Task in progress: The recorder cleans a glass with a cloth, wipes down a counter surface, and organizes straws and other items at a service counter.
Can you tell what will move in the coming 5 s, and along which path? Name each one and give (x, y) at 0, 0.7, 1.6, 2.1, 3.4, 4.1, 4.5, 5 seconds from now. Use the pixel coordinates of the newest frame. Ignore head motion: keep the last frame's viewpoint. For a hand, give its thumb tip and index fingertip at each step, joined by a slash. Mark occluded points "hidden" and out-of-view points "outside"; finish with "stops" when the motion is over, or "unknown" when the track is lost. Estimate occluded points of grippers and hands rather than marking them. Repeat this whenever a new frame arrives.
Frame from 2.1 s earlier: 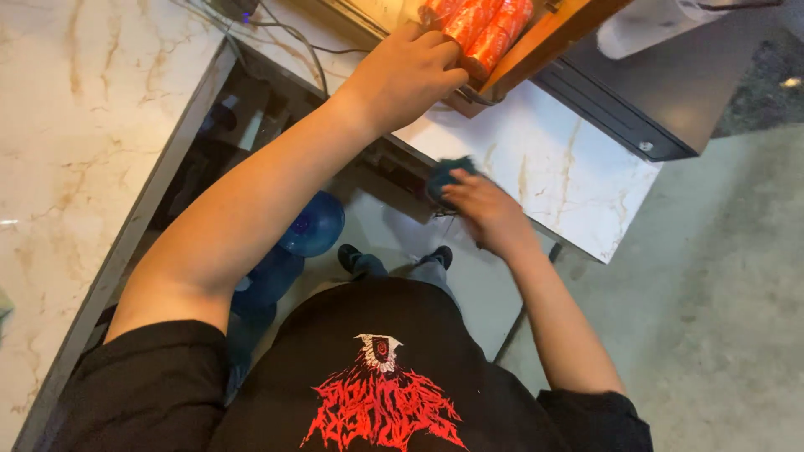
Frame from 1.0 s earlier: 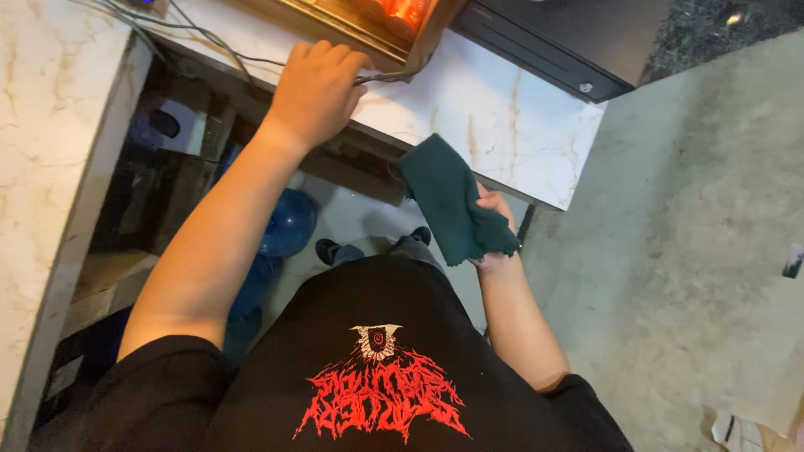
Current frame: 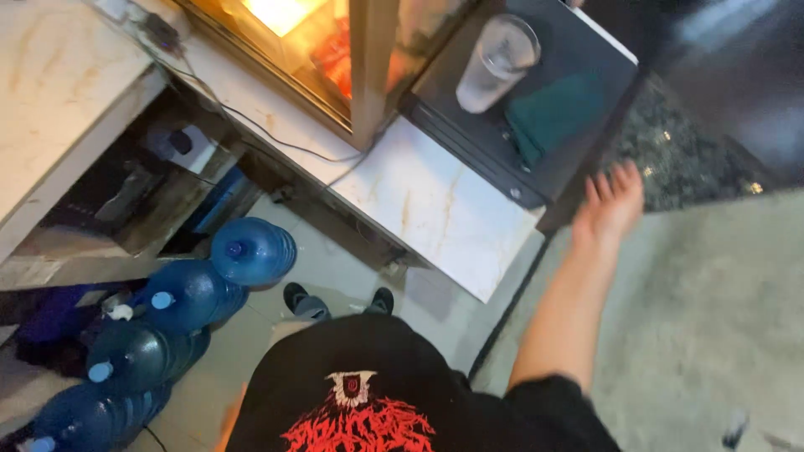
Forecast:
light blue patterned cloth: hidden outside outside (176, 318) (492, 265) (477, 254) (436, 228) (500, 303)
left hand: (278, 309)/(267, 296) (110, 314)/(138, 298) outside (46, 279)/(69, 274) (365, 296)/(356, 277) (331, 339)/(333, 328) (347, 336)/(352, 327) (356, 291)/(349, 275)
right hand: (633, 176)/(629, 161) (244, 321)/(231, 304) (31, 356)/outside (275, 353)/(275, 345) (469, 283)/(502, 256) (443, 268)/(458, 230) (404, 246)/(419, 206) (464, 310)/(493, 267)

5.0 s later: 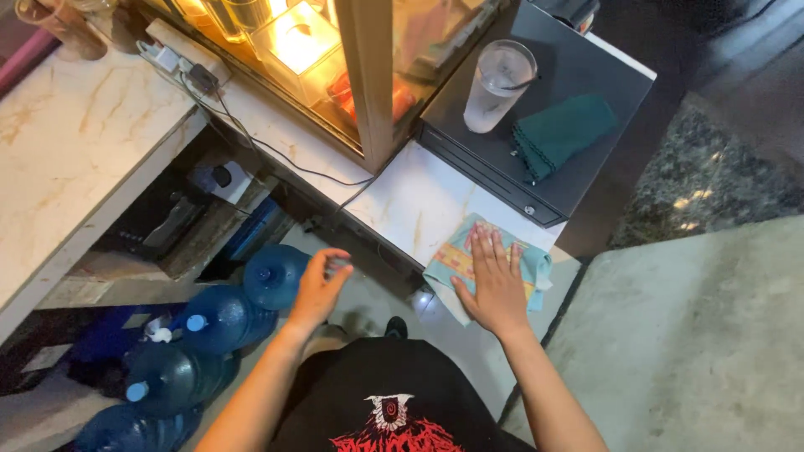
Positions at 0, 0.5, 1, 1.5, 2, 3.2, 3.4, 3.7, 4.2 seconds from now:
light blue patterned cloth: (487, 267) (436, 197) (406, 234) (421, 202) (432, 200) (290, 127) (264, 112) (261, 109) (375, 197)
thin black cables: (308, 171) (308, 171) (322, 172) (322, 172) (311, 157) (309, 146) (304, 140) stops
left hand: (350, 270)/(344, 256) (359, 234)/(336, 208) (327, 184)/(325, 175) (326, 172)/(325, 168) (325, 166)/(322, 155) (313, 146)/(317, 138) (311, 141)/(314, 134) (315, 144)/(319, 137) (316, 146)/(325, 131)
right hand: (453, 279)/(477, 233) (395, 209)/(428, 163) (369, 248)/(399, 206) (390, 193)/(418, 160) (408, 187)/(420, 163) (272, 140)/(263, 107) (240, 126)/(236, 91) (240, 120)/(230, 87) (328, 198)/(338, 178)

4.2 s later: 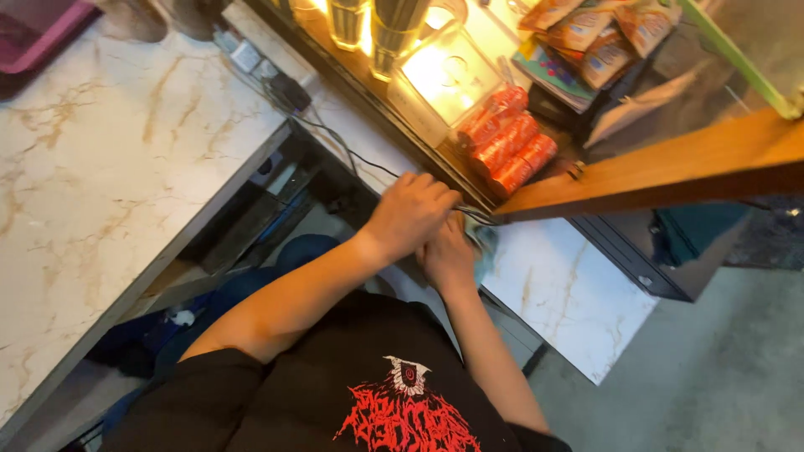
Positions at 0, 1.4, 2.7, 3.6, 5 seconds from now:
light blue patterned cloth: (467, 245) (488, 328) (360, 195) (339, 154) (515, 331)
thin black cables: (425, 192) (396, 212) stops
left hand: (443, 212)/(455, 196) (377, 255)/(348, 229) (247, 147)/(255, 89) (256, 143)/(263, 87) (469, 342)/(474, 325)
right hand: (416, 241)/(424, 217) (510, 313)/(483, 297) (372, 177)/(373, 139) (332, 176)/(304, 136) (560, 328)/(549, 305)

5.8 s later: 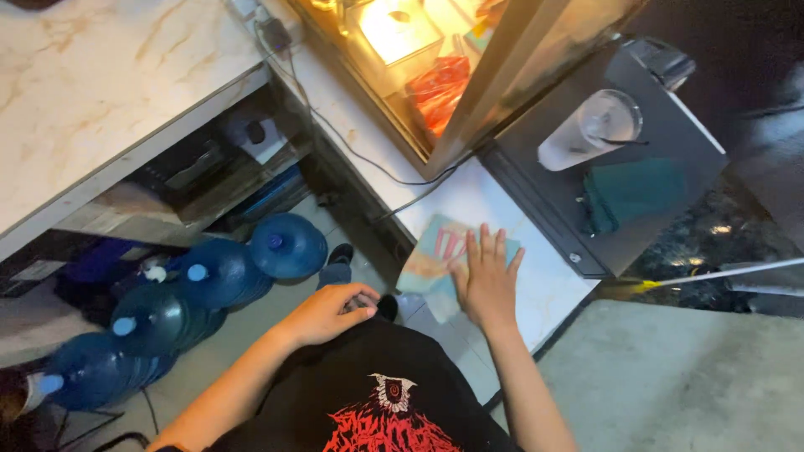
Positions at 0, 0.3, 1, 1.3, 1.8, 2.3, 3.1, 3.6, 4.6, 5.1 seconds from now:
light blue patterned cloth: (455, 261) (457, 229) (469, 238) (523, 304) (493, 256) (496, 284) (504, 284) (497, 289) (444, 262) (287, 294)
left hand: (372, 313)/(377, 300) (329, 323)/(334, 309) (342, 315)/(346, 299) (371, 326)/(377, 311) (423, 340)/(429, 328) (481, 316)/(511, 273) (485, 302)/(513, 254) (479, 312)/(500, 262) (381, 325)/(390, 291) (285, 310)/(289, 306)
right hand: (452, 266)/(473, 232) (420, 239)/(436, 202) (423, 247)/(451, 206) (478, 305)/(511, 268) (445, 254)/(475, 228) (446, 313)/(459, 280) (454, 307)/(501, 265) (459, 310)/(490, 272) (436, 283)/(438, 257) (298, 285)/(291, 292)

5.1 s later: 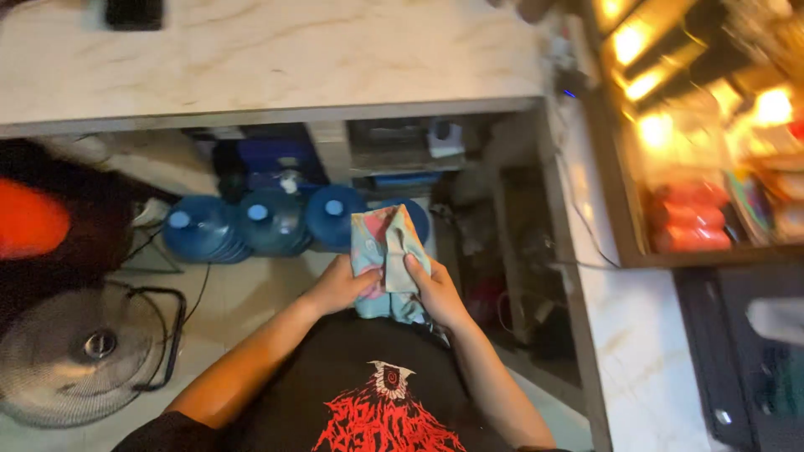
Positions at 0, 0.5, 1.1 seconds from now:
light blue patterned cloth: (389, 261) (282, 279) (570, 119)
left hand: (380, 274)/(382, 271) (269, 271)/(281, 274) (351, 249)/(360, 242)
right hand: (410, 259)/(393, 261) (302, 277)/(292, 218) (562, 146)/(565, 110)

